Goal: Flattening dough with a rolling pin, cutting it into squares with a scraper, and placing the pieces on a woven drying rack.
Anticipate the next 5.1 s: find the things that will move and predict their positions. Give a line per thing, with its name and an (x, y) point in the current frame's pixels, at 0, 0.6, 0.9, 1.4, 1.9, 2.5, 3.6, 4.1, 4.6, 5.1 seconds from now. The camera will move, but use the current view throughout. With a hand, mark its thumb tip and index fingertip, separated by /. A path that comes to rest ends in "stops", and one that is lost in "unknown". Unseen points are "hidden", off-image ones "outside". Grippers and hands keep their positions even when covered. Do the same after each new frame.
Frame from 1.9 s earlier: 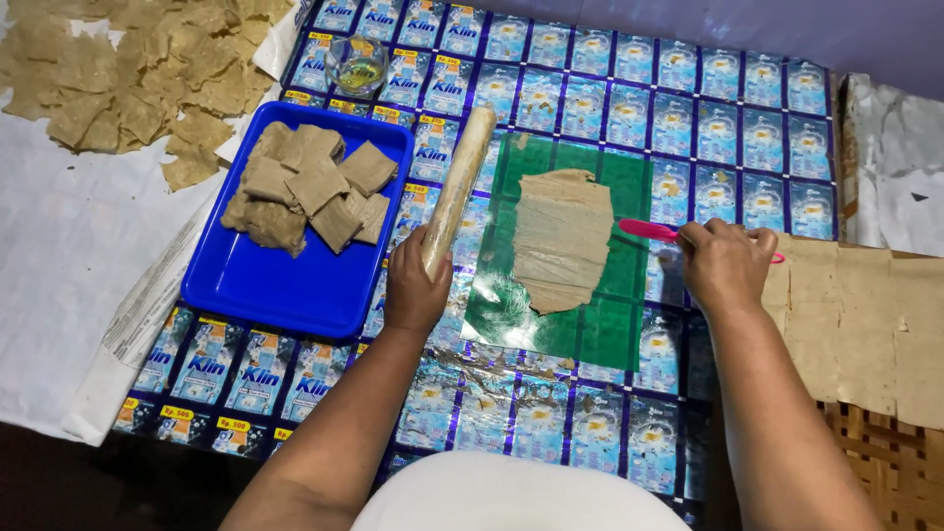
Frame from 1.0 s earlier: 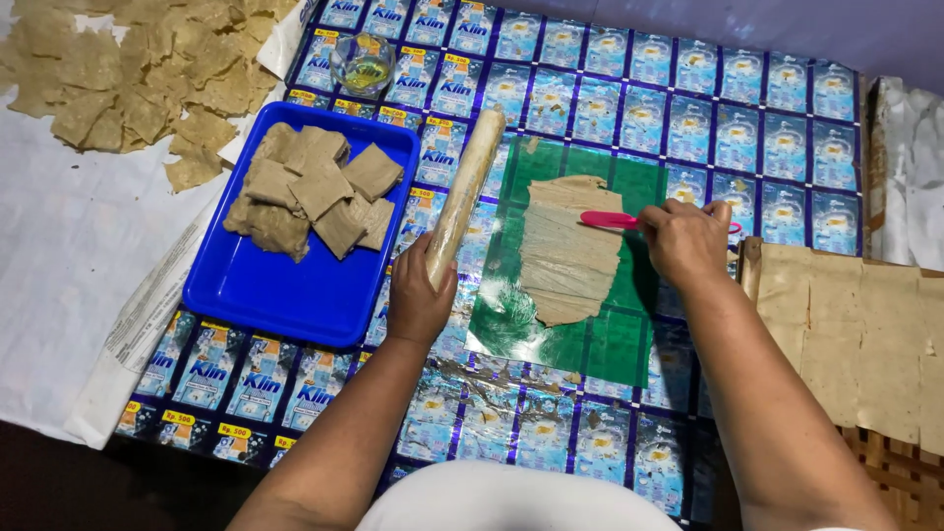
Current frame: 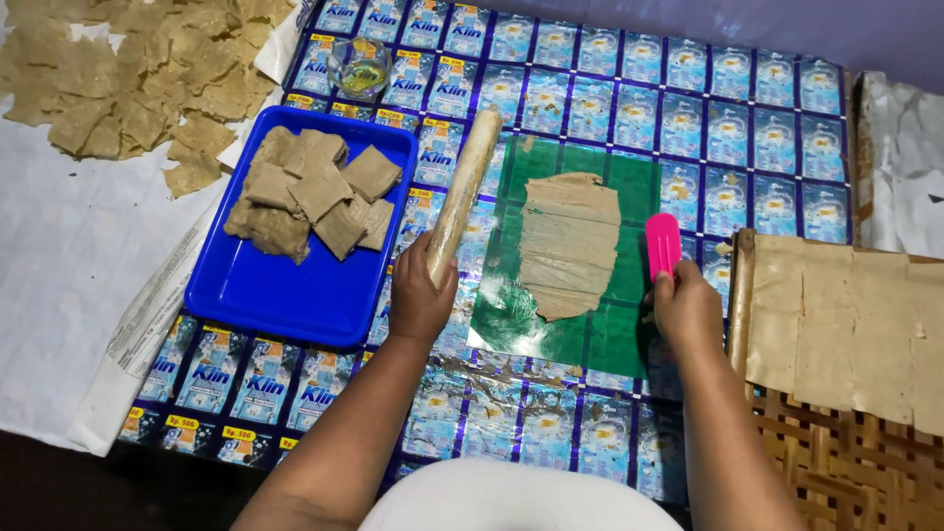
pink plastic scraper: (665, 270) (598, 348) (597, 340) (602, 295) (603, 253) (554, 337) (567, 254) (628, 353) (637, 241) (638, 226)
right hand: (659, 277)/(666, 280) (592, 355)/(602, 358) (590, 348)/(601, 349) (597, 301)/(609, 303) (600, 256)/(610, 258) (547, 347)/(559, 345) (563, 258)/(574, 260) (624, 369)/(629, 336) (636, 238)/(630, 239) (642, 224)/(645, 238)

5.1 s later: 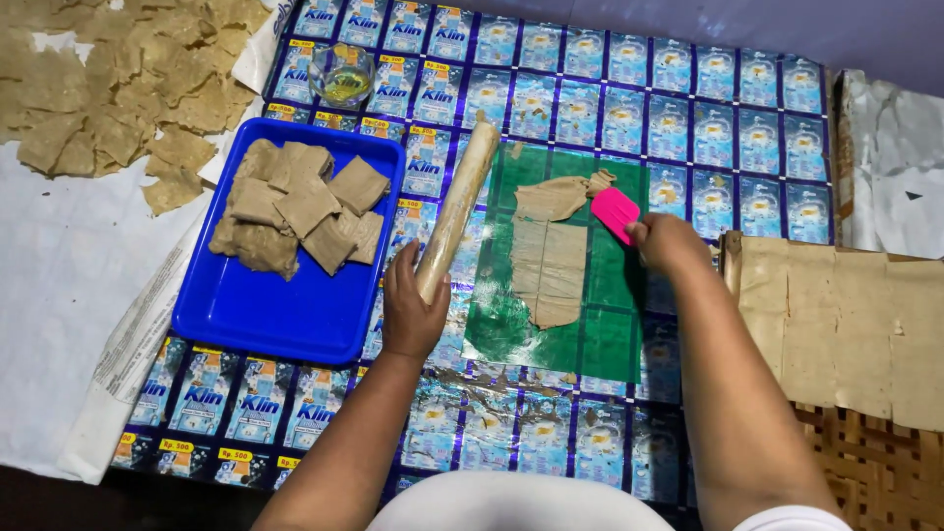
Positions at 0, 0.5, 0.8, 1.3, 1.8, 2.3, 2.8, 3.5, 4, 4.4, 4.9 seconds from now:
pink plastic scraper: (631, 229) (606, 266) (592, 284) (653, 316) (657, 326) (657, 326) (657, 326) (657, 326) (657, 326) (657, 326) (645, 326)
sheet of dough: (550, 246) (565, 231) stops
cut rectangle of dough: hidden (578, 248) (540, 265) (555, 276) (804, 322) outside outside outside outside stops
left hand: (443, 277)/(419, 244) (521, 240)/(540, 251) (499, 239)/(544, 250) (557, 254)/(555, 255) (811, 314)/(799, 322) outside outside outside outside (633, 311)/(641, 282) (495, 313)/(481, 285)
right hand: (636, 228)/(638, 241) (604, 274)/(604, 275) (599, 308)/(588, 276) (643, 359)/(661, 326) (764, 475)/(783, 452) (782, 492)/(793, 479) (787, 498)/(803, 475) (786, 502)/(800, 476) (794, 500)/(808, 471) (806, 475)/(800, 474) (645, 364)/(644, 337)

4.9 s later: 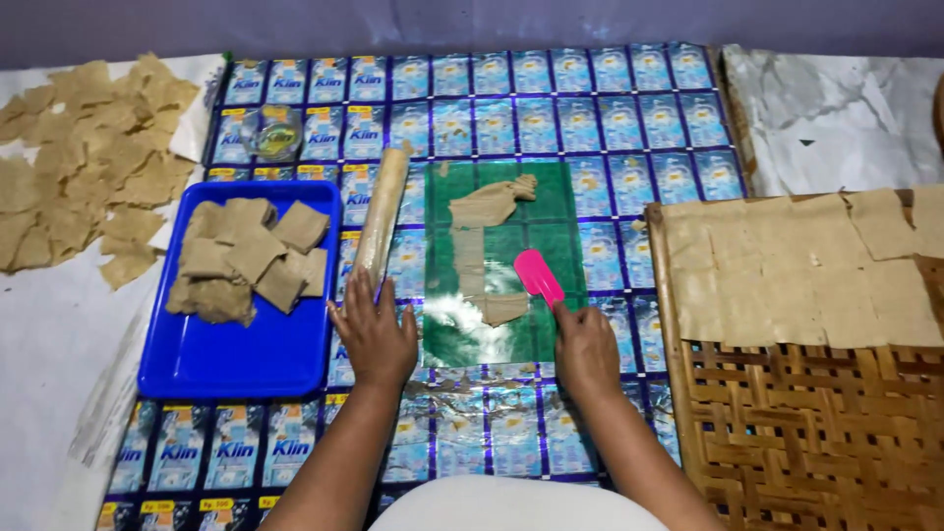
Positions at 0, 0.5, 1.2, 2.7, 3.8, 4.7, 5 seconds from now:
pink plastic scraper: (552, 295) (552, 364) (517, 233) (535, 241) (530, 231) (494, 344) (500, 349)
plastic-wrapped rolling pin: (378, 232) (376, 221) (373, 223) (386, 207) (386, 207) (378, 214) (470, 211)
sheet of dough: (478, 229) (478, 229) (478, 198) (509, 207) (497, 205) stops
left hand: (409, 307)/(390, 282) (403, 302)/(390, 276) (402, 303)/(398, 269) (498, 195)/(511, 194) (490, 224)/(474, 197) (387, 242)/(365, 210) (470, 249)/(481, 208)
right hand: (561, 332)/(555, 307) (564, 368)/(556, 353) (529, 243)/(533, 258) (546, 248)/(553, 248) (531, 259)/(530, 229) (490, 355)/(491, 327) (522, 195)/(527, 174)

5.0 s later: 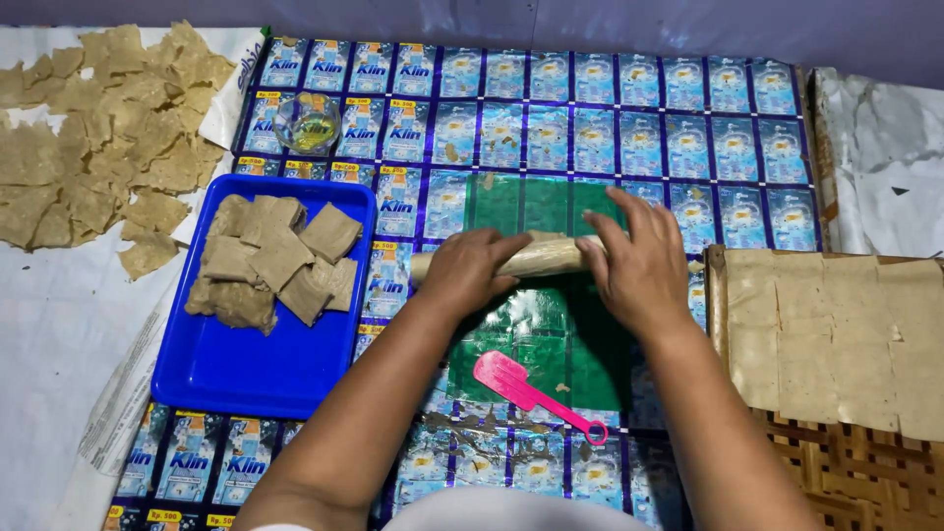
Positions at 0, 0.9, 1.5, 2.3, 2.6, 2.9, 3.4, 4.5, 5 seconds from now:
plastic-wrapped rolling pin: (519, 260) (538, 258) (544, 239) (534, 282) (537, 247) (538, 250) (537, 306) (526, 265) (513, 314)
sheet of dough: (547, 240) (548, 247) (550, 257) (545, 262) (544, 265) (545, 268) (550, 274) (539, 277) (522, 276)
left hand: (510, 284)/(527, 240) (512, 248)/(504, 215) (511, 202)/(505, 168) (508, 280)/(501, 245) (510, 214)/(505, 190) (508, 220)/(503, 190) (506, 308)/(504, 273) (513, 289)/(505, 245) (485, 330)/(486, 293)
right hand: (579, 242)/(586, 216) (582, 260)/(605, 225) (586, 201)/(593, 174) (567, 291)/(604, 249) (575, 223)/(599, 196) (576, 216)/(593, 186) (579, 301)/(603, 258) (563, 227)/(560, 196) (547, 276)/(547, 262)

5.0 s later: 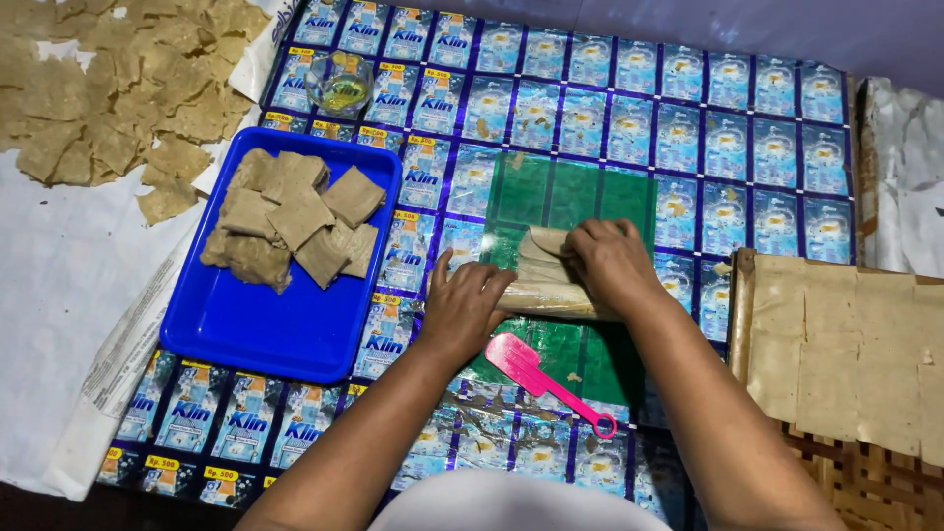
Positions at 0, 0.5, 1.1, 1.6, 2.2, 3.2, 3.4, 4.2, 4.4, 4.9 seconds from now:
plastic-wrapped rolling pin: (540, 296) (571, 241) (566, 251) (564, 260) (555, 292) (554, 293) (548, 314) (563, 263) (567, 255) (556, 305)
sheet of dough: (547, 263) (569, 276) (563, 283) (563, 279) (563, 264) (562, 270) (559, 275) (560, 289) (560, 292) (563, 279)
left hand: (506, 313)/(511, 275) (554, 262)/(548, 217) (542, 224)/(531, 197) (529, 235)/(520, 203) (499, 288)/(513, 264) (519, 273)/(513, 237) (509, 320)/(507, 278) (537, 215)/(525, 180) (540, 188)/(523, 159) (514, 307)/(518, 267)
right hand: (572, 266)/(573, 251) (626, 223)/(634, 221) (617, 234)/(627, 198) (607, 237)/(621, 207) (608, 325)/(610, 274) (600, 279)/(621, 243) (593, 325)/(625, 281) (604, 228)/(623, 196) (608, 198)/(633, 170) (588, 322)/(607, 279)

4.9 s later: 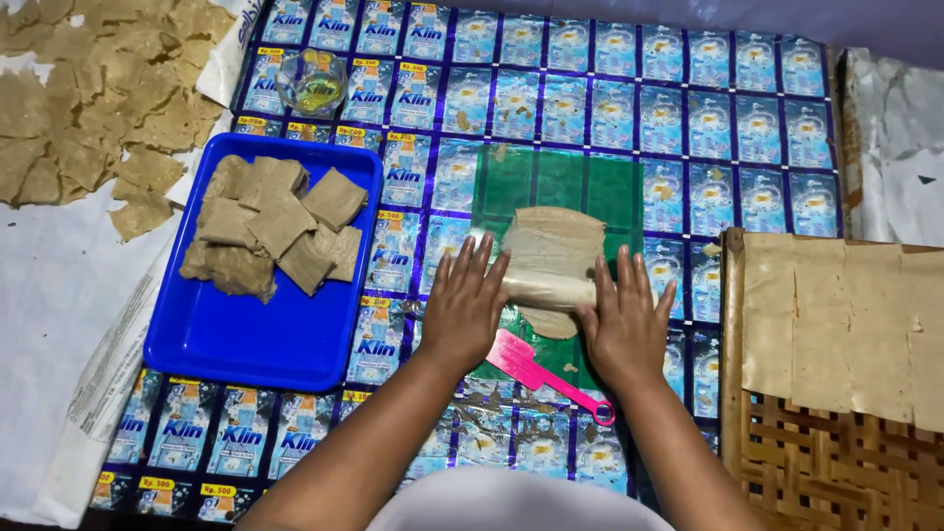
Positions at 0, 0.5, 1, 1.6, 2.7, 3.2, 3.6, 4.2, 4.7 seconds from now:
pink plastic scraper: (541, 376) (541, 376) (541, 376) (541, 376) (541, 376) (535, 406) (653, 342) (641, 322) (585, 316)
plastic-wrapped rolling pin: (547, 289) (548, 246) (557, 218) (546, 271) (543, 332) (440, 239) stops
left hand: (505, 293)/(507, 252) (522, 218)/(510, 180) (519, 151)/(500, 113) (507, 280)/(504, 240) (495, 350)/(492, 308) (430, 305)/(402, 275) (434, 312)/(412, 283) stops
right hand: (580, 305)/(598, 260) (587, 227)/(605, 190) (597, 144)/(624, 113) (577, 286)/(608, 239) (575, 363)/(587, 329) (547, 413)/(529, 386) (669, 353)/(657, 339) (651, 323)/(647, 324) (586, 316)/(583, 315)

